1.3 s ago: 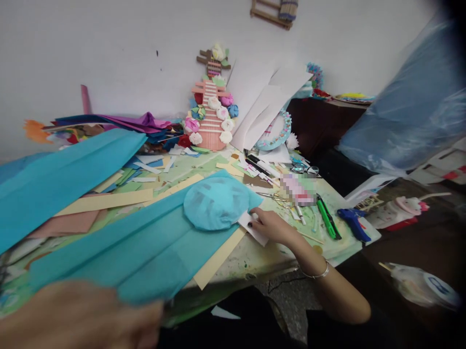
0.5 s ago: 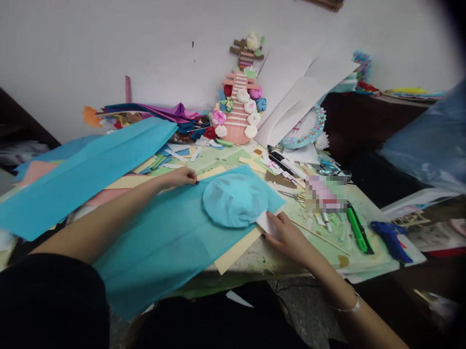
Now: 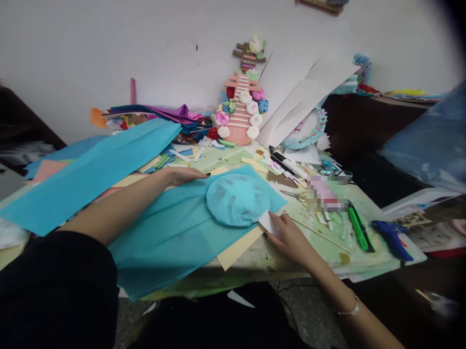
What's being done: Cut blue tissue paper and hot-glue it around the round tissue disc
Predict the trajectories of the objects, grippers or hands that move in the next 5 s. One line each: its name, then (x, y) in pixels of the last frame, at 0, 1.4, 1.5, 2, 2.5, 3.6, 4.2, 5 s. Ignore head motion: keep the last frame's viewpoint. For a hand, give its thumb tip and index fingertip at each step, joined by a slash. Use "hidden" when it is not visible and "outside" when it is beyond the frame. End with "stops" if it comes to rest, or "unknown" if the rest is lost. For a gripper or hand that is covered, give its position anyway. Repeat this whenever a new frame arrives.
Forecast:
light blue tissue paper sheet: (182, 228) (184, 214) (184, 214) (183, 214) (177, 210) (188, 214) (187, 215) (192, 217)
left hand: (210, 178)/(209, 187) (204, 164)/(206, 155) (206, 168)/(208, 159) (200, 169)/(198, 164) (198, 172)/(196, 166) (244, 247)/(240, 247) (254, 254)/(256, 236) (224, 285)/(243, 274)
right hand: (269, 232)/(268, 215) (271, 237)/(269, 220) (271, 237)/(269, 220) (270, 236)/(269, 220) (260, 225)/(261, 206) (267, 234)/(269, 216) (267, 232)/(268, 215) (246, 258)/(239, 237)

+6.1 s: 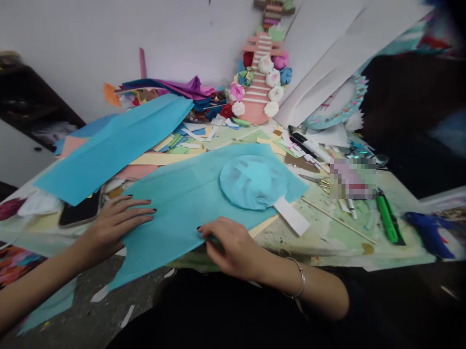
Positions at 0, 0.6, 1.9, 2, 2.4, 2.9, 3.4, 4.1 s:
light blue tissue paper sheet: (193, 202) (242, 185) (240, 181) (238, 181) (240, 186) stops
left hand: (134, 221)/(156, 217) (216, 115)/(209, 117) (249, 132)/(242, 129) (244, 130)/(239, 128) (250, 140)/(245, 138) (253, 139)/(248, 137) (255, 138)/(250, 136) (227, 145)/(219, 149)
right hand: (210, 242)/(200, 238) (264, 187)/(254, 174) (291, 170)/(294, 169) (291, 172)/(293, 170) (292, 182)/(297, 180) (293, 188)/(300, 186) stops

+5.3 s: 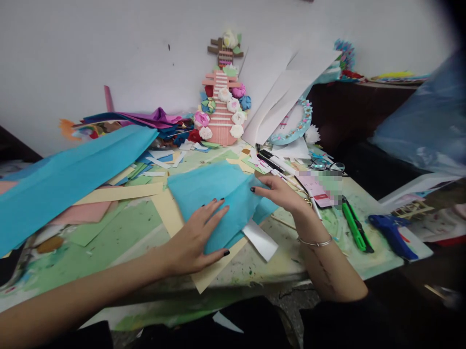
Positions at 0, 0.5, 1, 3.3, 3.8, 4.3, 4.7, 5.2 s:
light blue tissue paper sheet: (204, 200) (142, 204) (149, 238) (154, 230) (161, 207) (159, 203) stops
round blue tissue disc with white handle: hidden (218, 206) (207, 206) (210, 205) (217, 194) (209, 195) (213, 194) (215, 195)
right hand: (252, 189)/(254, 195) (102, 276)/(122, 262) (215, 233)/(215, 213) (238, 167)/(240, 162) (251, 162)/(248, 158) (216, 191)/(219, 175) (213, 197)/(217, 179) (222, 186)/(230, 175)

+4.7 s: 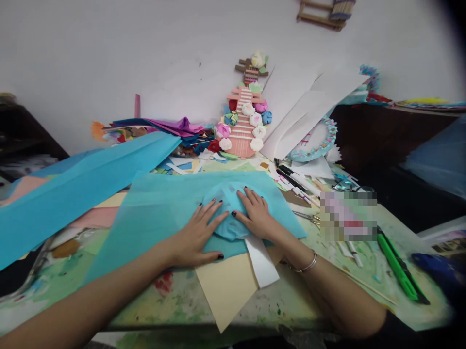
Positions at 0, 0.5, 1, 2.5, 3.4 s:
right hand: (234, 212)/(238, 192) (244, 200)/(251, 189) (251, 198)/(255, 191) (247, 210)/(251, 195) (232, 222)/(225, 203)

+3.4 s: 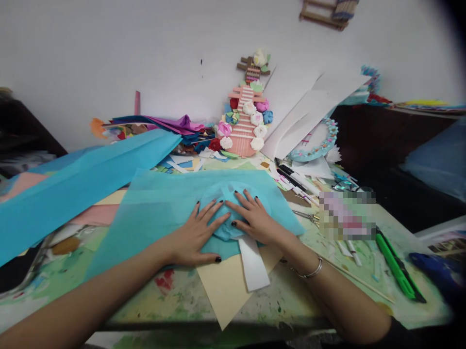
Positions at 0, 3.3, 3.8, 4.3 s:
left hand: (220, 261)/(231, 215) (223, 255)/(233, 217) (220, 243)/(233, 216) (221, 256)/(231, 216)

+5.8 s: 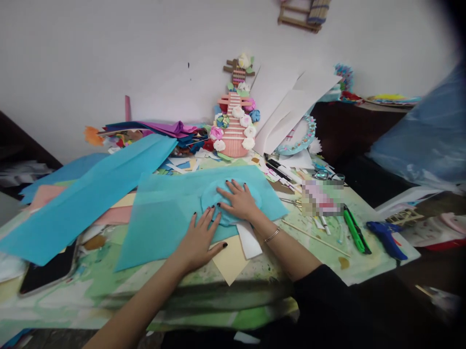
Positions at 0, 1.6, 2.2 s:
dark blue hot glue gun: (387, 237) (384, 232) (439, 220)
left hand: (225, 241)/(221, 214) (217, 233)/(212, 208) (255, 260)/(253, 234)
right hand: (219, 202)/(219, 186) (377, 237)/(386, 243) (418, 217)/(416, 221)

